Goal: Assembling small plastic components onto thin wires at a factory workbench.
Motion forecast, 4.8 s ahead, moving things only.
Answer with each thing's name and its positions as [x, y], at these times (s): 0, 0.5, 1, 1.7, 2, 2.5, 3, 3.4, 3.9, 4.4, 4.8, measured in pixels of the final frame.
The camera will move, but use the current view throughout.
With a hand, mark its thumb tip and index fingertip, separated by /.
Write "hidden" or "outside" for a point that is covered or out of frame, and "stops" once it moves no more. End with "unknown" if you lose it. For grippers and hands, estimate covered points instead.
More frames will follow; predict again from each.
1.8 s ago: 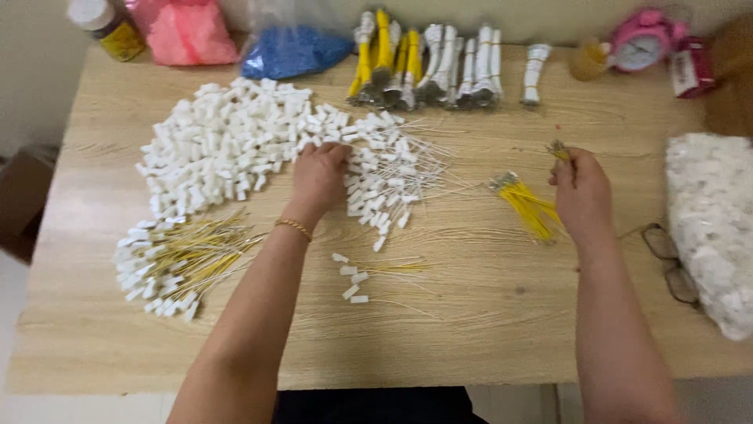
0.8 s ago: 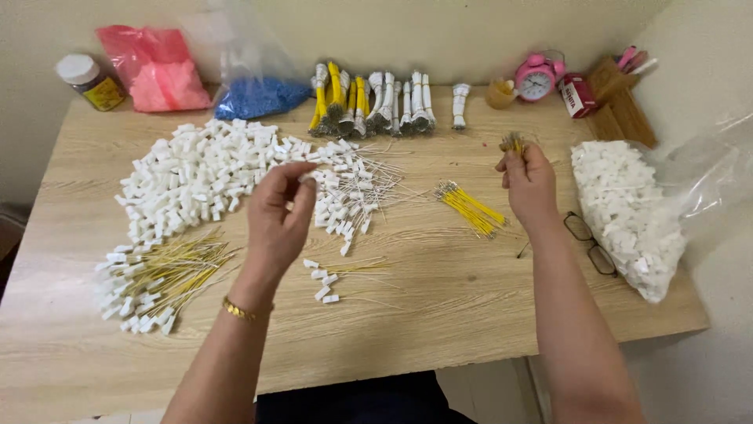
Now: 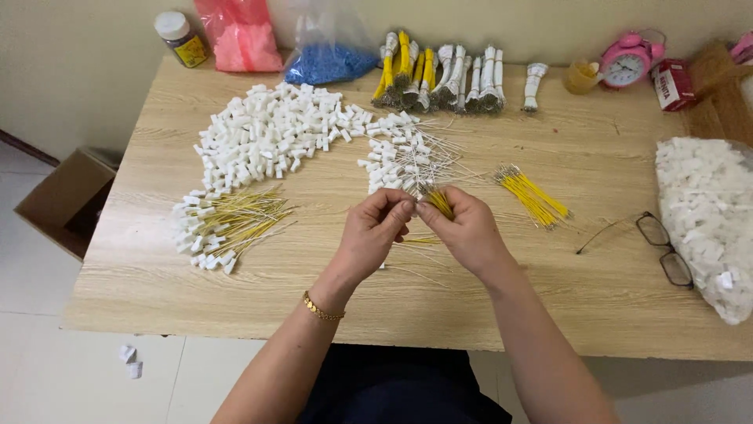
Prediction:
bunch of yellow wires: [438, 200] [434, 206] [438, 200] [423, 207] [425, 206] [420, 210] [416, 215] [481, 176] [508, 195] [479, 167] [465, 173]
white connector with wire: [413, 201] [392, 197] [393, 206] [389, 209] [389, 210] [397, 216] [398, 224] [374, 232] [364, 226] stops
left hand: [409, 201]/[414, 200] [380, 198]/[387, 196] [384, 206]/[388, 194] [380, 207]/[384, 194] [381, 208]/[384, 193] [390, 214]/[392, 201] [394, 221]/[397, 210] [377, 221]/[380, 209] [364, 186]/[367, 178] [380, 162]/[382, 153] [374, 177]/[382, 148]
right hand: [417, 204]/[422, 207] [415, 210]/[416, 211] [425, 203]/[424, 203] [414, 213]/[413, 207] [414, 214]/[412, 207] [411, 215]/[412, 211] [411, 221]/[416, 224] [470, 178]/[464, 187] [505, 182]/[495, 190] [472, 163]/[470, 172] [448, 174]/[450, 176]

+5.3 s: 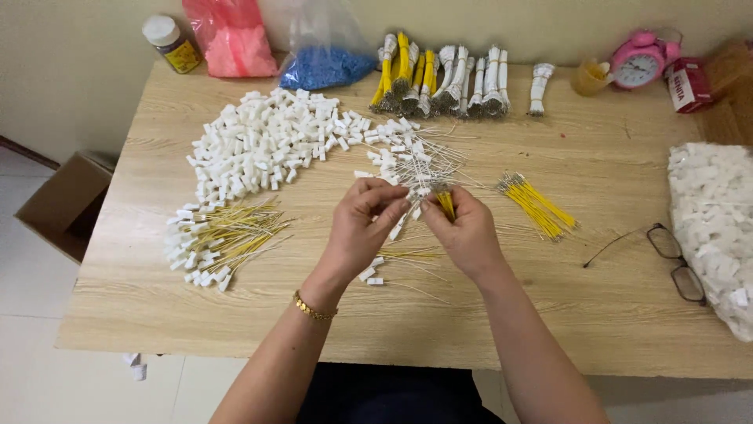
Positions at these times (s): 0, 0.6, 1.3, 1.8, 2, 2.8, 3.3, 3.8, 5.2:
bunch of yellow wires: [445, 201] [428, 227] [425, 234] [423, 237] [422, 232] [424, 220] [472, 190] [438, 198] [426, 223]
white connector with wire: [411, 196] [395, 220] [384, 232] [394, 234] [391, 233] [380, 236] [368, 228] [368, 228] hidden
white connector with wire: hidden hidden hidden hidden hidden hidden [365, 177] [358, 175] [398, 219]
left hand: [405, 205]/[407, 192] [389, 223]/[390, 216] [375, 228]/[378, 213] [388, 232]/[388, 218] [382, 231]/[384, 219] [381, 235]/[382, 223] [362, 188]/[363, 174] [360, 182]/[357, 172] [393, 223]/[397, 220]
right hand: [422, 208]/[428, 205] [409, 230]/[412, 224] [407, 240]/[412, 231] [404, 240]/[404, 235] [407, 237]/[409, 234] [404, 218]/[406, 236] [461, 184]/[456, 193] [422, 204]/[426, 210] [404, 232]/[408, 224]

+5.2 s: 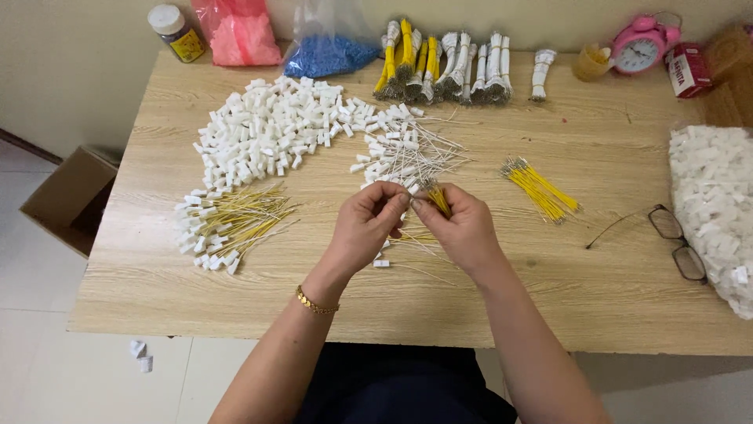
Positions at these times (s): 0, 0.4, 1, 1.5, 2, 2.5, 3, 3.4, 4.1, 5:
bunch of yellow wires: [437, 197] [436, 199] [429, 203] [426, 202] [430, 198] [425, 219] [435, 218] [455, 206] [459, 201] [428, 212]
white connector with wire: [408, 194] [397, 198] [399, 205] [402, 208] [397, 215] [386, 234] hidden hidden hidden hidden
white connector with wire: hidden hidden hidden hidden hidden hidden hidden hidden [414, 182] [404, 208]
left hand: [404, 198]/[407, 196] [392, 199]/[393, 192] [389, 197]/[399, 194] [392, 202]/[401, 199] [394, 211]/[399, 203] [388, 235]/[388, 231] [411, 226]/[404, 215] [425, 194]/[414, 192] [417, 190]/[413, 182] [400, 212]/[403, 215]
right hand: [415, 205]/[419, 198] [420, 203]/[422, 197] [420, 208]/[421, 205] [416, 206]/[422, 210] [417, 201]/[419, 209] [423, 226]/[423, 222] [425, 226]/[432, 225] [455, 214]/[452, 216] [458, 205]/[455, 209] [414, 216]/[418, 222]

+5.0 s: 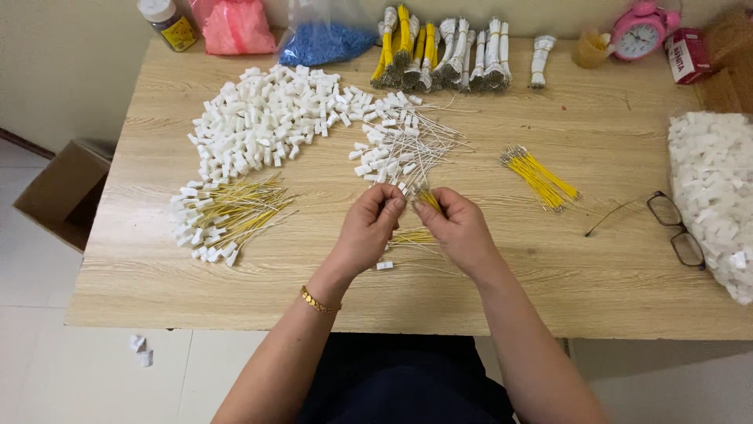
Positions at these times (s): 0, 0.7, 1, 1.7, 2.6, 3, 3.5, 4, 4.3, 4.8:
bunch of yellow wires: [428, 199] [436, 198] [433, 199] [425, 200] [494, 171] [449, 182] [434, 190] [436, 187] [432, 200] [425, 198]
white connector with wire: [404, 196] [388, 196] [388, 197] [394, 201] [378, 226] hidden hidden hidden hidden hidden
white connector with wire: hidden hidden hidden hidden hidden [387, 190] [404, 176] [404, 190] [406, 196] [393, 196]
left hand: [400, 199]/[403, 202] [390, 198]/[392, 190] [389, 197]/[390, 189] [389, 198]/[395, 190] [377, 221]/[381, 216] [403, 214]/[394, 206] [399, 179]/[404, 172] [401, 198]/[404, 196] [402, 198]/[404, 197] [393, 198]/[395, 188]
right hand: [414, 203]/[418, 209] [414, 203]/[416, 195] [412, 206]/[417, 201] [412, 202]/[412, 202] [482, 169]/[470, 176] [444, 183]/[445, 187] [430, 196]/[432, 203] [435, 192]/[429, 201] [415, 205]/[417, 198] [416, 203]/[418, 195]

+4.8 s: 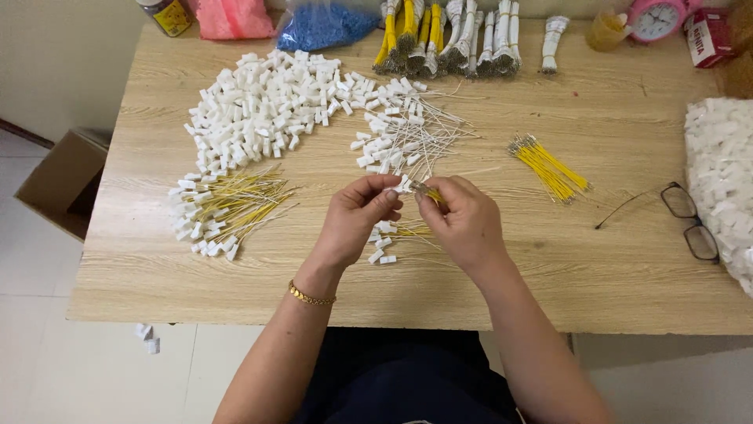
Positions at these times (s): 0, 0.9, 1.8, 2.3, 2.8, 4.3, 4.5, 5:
bunch of yellow wires: [429, 193] [434, 199] [419, 195] [459, 169] [436, 184] [429, 198] stops
white connector with wire: [397, 191] [403, 200] [394, 211] [377, 215] [377, 215] hidden hidden hidden
white connector with wire: hidden hidden [374, 183] [373, 182] [350, 141] [392, 193] [398, 194] [400, 201]
left hand: [396, 192]/[398, 181] [398, 203]/[405, 189] [395, 214]/[399, 203] [380, 187]/[366, 179] [360, 144]/[353, 129] [386, 193]/[396, 184] [390, 198]/[399, 187] [390, 197]/[404, 192]
right hand: [420, 199]/[422, 190] [420, 204]/[423, 198] [417, 216]/[417, 218] [458, 173]/[453, 182] [435, 180]/[428, 193] [416, 202]/[421, 198] [420, 200]/[419, 195] [417, 206]/[420, 201]

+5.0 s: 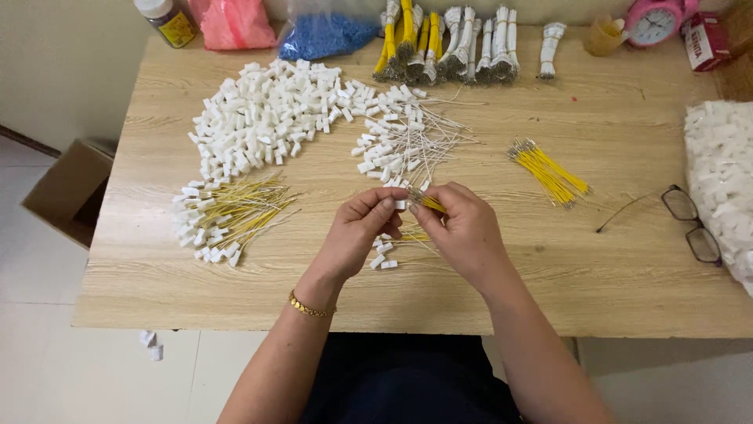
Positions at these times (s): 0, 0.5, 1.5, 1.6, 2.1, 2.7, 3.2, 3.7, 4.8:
bunch of yellow wires: [428, 203] [432, 199] [507, 162] [481, 166] [467, 170] [431, 193] [436, 196] [439, 195] [443, 198]
white connector with wire: [400, 205] [400, 206] [384, 216] [384, 216] [384, 216] hidden hidden hidden hidden
white connector with wire: hidden hidden hidden [385, 159] [383, 139] [413, 188] [408, 192] [406, 193] [401, 196]
left hand: [389, 200]/[403, 195] [391, 203]/[402, 196] [381, 178]/[381, 167] [383, 166]/[381, 153] [388, 146]/[388, 137] [409, 188]/[414, 186] [402, 193]/[406, 199] [400, 194]/[406, 199] [389, 192]/[398, 188]
right hand: [416, 209]/[419, 205] [420, 201]/[421, 207] [503, 158]/[493, 163] [475, 168]/[471, 176] [457, 171]/[455, 176] [430, 198]/[425, 208] [419, 202]/[425, 206] [416, 199]/[419, 195] [425, 204]/[429, 202]

